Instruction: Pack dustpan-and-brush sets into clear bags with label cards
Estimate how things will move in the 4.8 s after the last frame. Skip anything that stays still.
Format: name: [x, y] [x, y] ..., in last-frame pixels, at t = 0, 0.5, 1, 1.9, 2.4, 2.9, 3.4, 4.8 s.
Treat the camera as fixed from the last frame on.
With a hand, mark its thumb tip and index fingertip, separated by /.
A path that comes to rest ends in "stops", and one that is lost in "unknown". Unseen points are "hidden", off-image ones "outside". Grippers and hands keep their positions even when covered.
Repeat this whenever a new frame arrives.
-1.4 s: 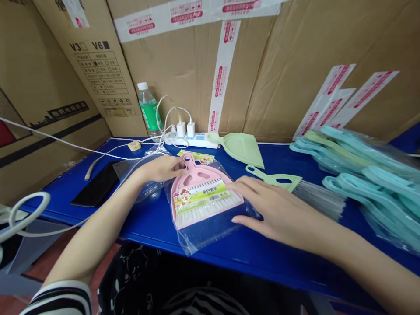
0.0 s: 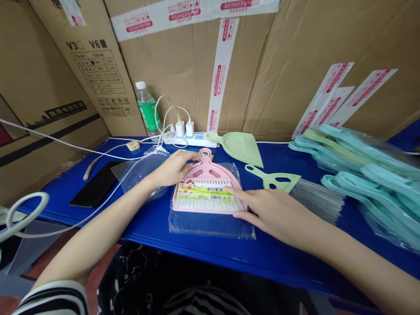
pink dustpan-and-brush set in clear bag: [207, 192] [211, 189] [215, 187] [216, 183] stops
left hand: [193, 165]/[202, 161] [201, 218]/[216, 207] [200, 206]/[217, 202] [209, 198]/[212, 203] [211, 193]/[208, 199] [211, 191]/[209, 197] [206, 192]/[203, 197] [181, 198]/[187, 203]
right hand: [237, 208]/[224, 191] [238, 208]/[226, 193] [244, 204]/[232, 193] [234, 196]/[234, 201] [229, 189]/[228, 199] [231, 186]/[228, 198] [227, 187]/[227, 198] [253, 202]/[238, 204]

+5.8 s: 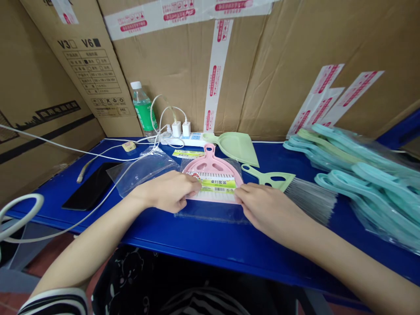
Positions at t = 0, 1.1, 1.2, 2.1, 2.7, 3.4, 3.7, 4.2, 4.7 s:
left hand: [179, 198]/[186, 201] [179, 201]/[183, 205] [186, 201]/[185, 205] [192, 195]/[196, 202] [194, 204]/[196, 203] [192, 217]/[199, 206] [184, 207]/[195, 208] [188, 198]/[192, 204] [192, 192]/[194, 201]
right hand: [245, 201]/[240, 206] [243, 197]/[249, 209] [240, 196]/[247, 208] [230, 197]/[235, 204] [230, 197]/[234, 205] [236, 230]/[234, 211] [240, 238]/[229, 210] [242, 214]/[231, 209] [237, 199]/[230, 207]

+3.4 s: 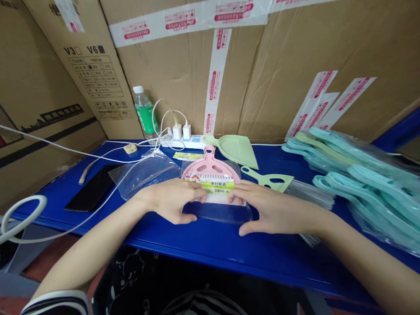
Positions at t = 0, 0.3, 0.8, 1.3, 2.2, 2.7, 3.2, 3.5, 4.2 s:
left hand: [193, 219]/[200, 207] [185, 208]/[195, 209] [189, 199]/[193, 205] [193, 194]/[195, 202] [193, 188]/[192, 194] [186, 181]/[192, 180] [183, 180]/[190, 171] [182, 180]/[188, 174] [197, 191]/[206, 190]
right hand: [236, 231]/[234, 212] [240, 239]/[229, 212] [242, 215]/[231, 211] [237, 200]/[230, 209] [230, 190]/[226, 194] [236, 190]/[216, 184] [239, 192]/[218, 189] [238, 192]/[216, 191] [236, 199]/[209, 192]

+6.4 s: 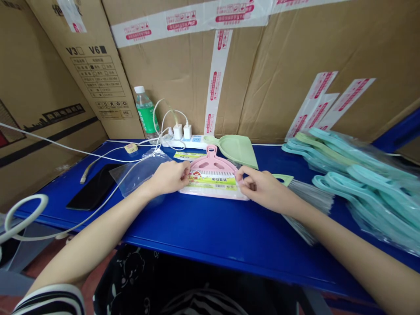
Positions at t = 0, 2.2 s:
pink dustpan-and-brush set in clear bag: [212, 178] [233, 174]
left hand: [183, 178]/[185, 176] [214, 196]/[215, 193]
right hand: [240, 186]/[240, 184] [263, 144]/[255, 151]

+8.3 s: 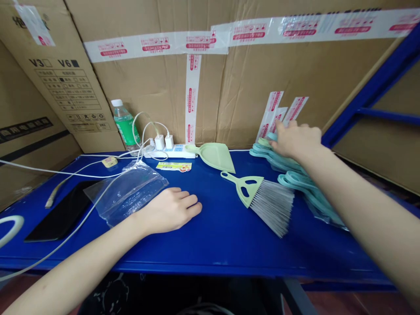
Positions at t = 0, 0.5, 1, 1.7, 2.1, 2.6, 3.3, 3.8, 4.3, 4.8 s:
green hand brush with grey bristles: [257, 194] [257, 194] [257, 194] [254, 196] [252, 204] [247, 205] [235, 212] [234, 210] [235, 210] [234, 203]
left hand: [195, 208]/[194, 210] [195, 208]/[194, 209] [194, 208]/[193, 208] [195, 209]/[192, 210] [194, 208]/[192, 210] [193, 208]/[192, 209] [197, 211]/[186, 211] [195, 206]/[184, 208] [193, 205]/[185, 207] [182, 199]/[186, 196]
right hand: [263, 136]/[270, 125] [240, 165]/[235, 156] [238, 180]/[242, 181] [241, 186]/[232, 182] [240, 195]/[223, 189] [231, 199]/[211, 195] [218, 208]/[204, 205] [216, 206]/[204, 202] [217, 205]/[206, 203] [218, 197]/[203, 195]

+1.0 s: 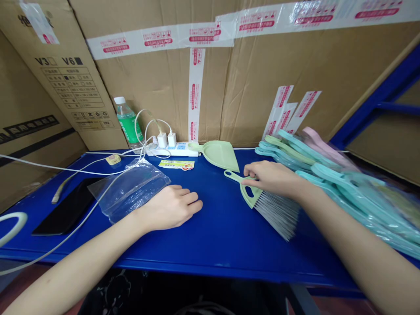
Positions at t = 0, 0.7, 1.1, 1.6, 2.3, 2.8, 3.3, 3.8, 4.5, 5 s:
green hand brush with grey bristles: [260, 196] [259, 196] [256, 204] [250, 206] [238, 212] [237, 210] [238, 210] [237, 202] [235, 203] [238, 206]
left hand: [196, 207]/[194, 207] [196, 208]/[194, 209] [196, 207]/[194, 208] [195, 207]/[193, 208] [198, 210]/[188, 209] [197, 205]/[185, 206] [194, 204]/[186, 205] [184, 197]/[188, 194] [180, 193]/[193, 182] [182, 188]/[185, 187]
right hand: [243, 179]/[246, 180] [246, 185]/[235, 181] [243, 195]/[226, 188] [234, 199]/[214, 194] [221, 207]/[206, 204] [218, 205]/[206, 201] [219, 205]/[208, 202] [220, 196]/[205, 193] [218, 193]/[205, 187] [221, 194]/[209, 185]

